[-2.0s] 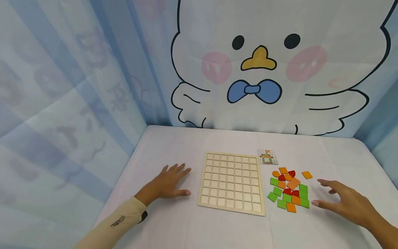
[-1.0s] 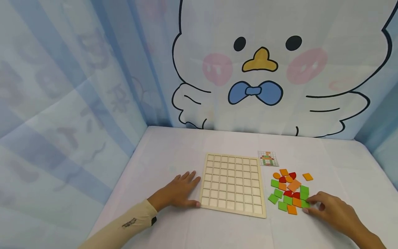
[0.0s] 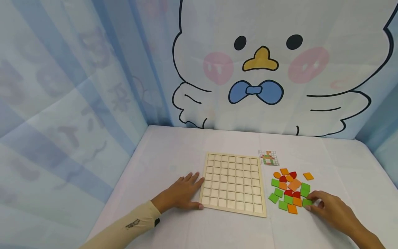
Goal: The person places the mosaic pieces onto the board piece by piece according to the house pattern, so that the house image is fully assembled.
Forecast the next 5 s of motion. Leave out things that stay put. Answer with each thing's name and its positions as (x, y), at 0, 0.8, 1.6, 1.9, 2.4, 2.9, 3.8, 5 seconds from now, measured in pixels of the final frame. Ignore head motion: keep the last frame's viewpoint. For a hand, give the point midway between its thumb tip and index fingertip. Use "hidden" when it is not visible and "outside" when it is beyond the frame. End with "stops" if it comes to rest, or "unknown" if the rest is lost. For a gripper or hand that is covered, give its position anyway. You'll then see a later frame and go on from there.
green square tile: (307, 203) (307, 202) (283, 196) (272, 195) (257, 196) (244, 197) (227, 199) (213, 201)
right hand: (306, 204) (304, 202) (281, 196) (271, 194) (257, 195) (245, 197) (229, 198) (216, 201)

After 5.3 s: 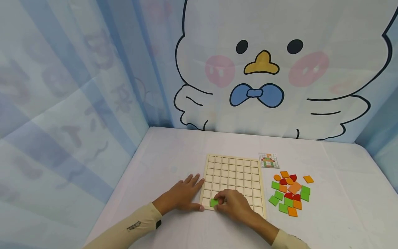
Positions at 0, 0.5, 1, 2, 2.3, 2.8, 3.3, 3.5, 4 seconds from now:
right hand: (216, 203) (215, 203) (222, 198) (290, 183) (301, 186) stops

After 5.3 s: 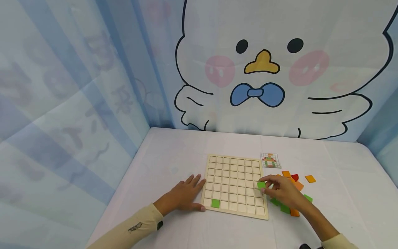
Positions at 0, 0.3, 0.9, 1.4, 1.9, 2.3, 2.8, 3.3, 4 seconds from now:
green square tile: (261, 185) (249, 187) (236, 190) (228, 192) (220, 195) (217, 194) stops
right hand: (260, 185) (250, 187) (236, 190) (229, 193) (220, 195) stops

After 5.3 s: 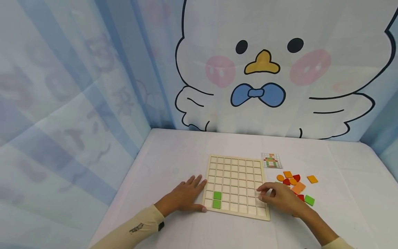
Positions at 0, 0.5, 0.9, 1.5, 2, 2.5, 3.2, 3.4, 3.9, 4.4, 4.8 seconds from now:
green square tile: (277, 201) (277, 201) (277, 200) (275, 200) (269, 195) (256, 190) (235, 187) (232, 186) (228, 188) (226, 188) (221, 187)
right hand: (258, 194) (272, 199) (274, 201) (272, 198) (265, 194) (253, 189) (235, 186) (233, 186) (228, 187) (226, 186) (222, 187)

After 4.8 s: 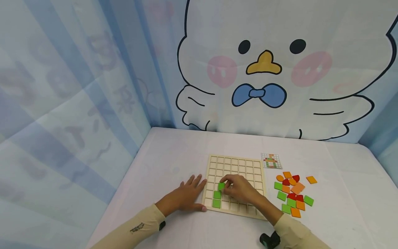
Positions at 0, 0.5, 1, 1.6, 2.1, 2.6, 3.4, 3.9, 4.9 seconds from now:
right hand: (222, 186) (220, 187) (219, 187) (220, 186) (222, 187) (240, 191) (285, 206) (294, 212) (291, 208)

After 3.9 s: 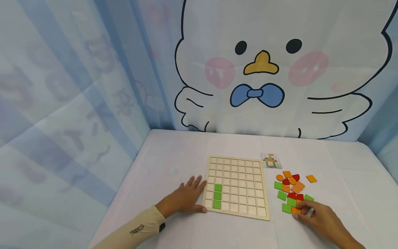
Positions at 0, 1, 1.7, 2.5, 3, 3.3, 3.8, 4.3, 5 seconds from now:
orange square tile: (296, 211) (297, 209) (279, 205) (256, 204) (248, 208) (243, 205) (233, 206) (227, 205) (226, 205)
right hand: (294, 211) (292, 208) (273, 204) (253, 204) (247, 208) (242, 205) (233, 206) (228, 205) (226, 205)

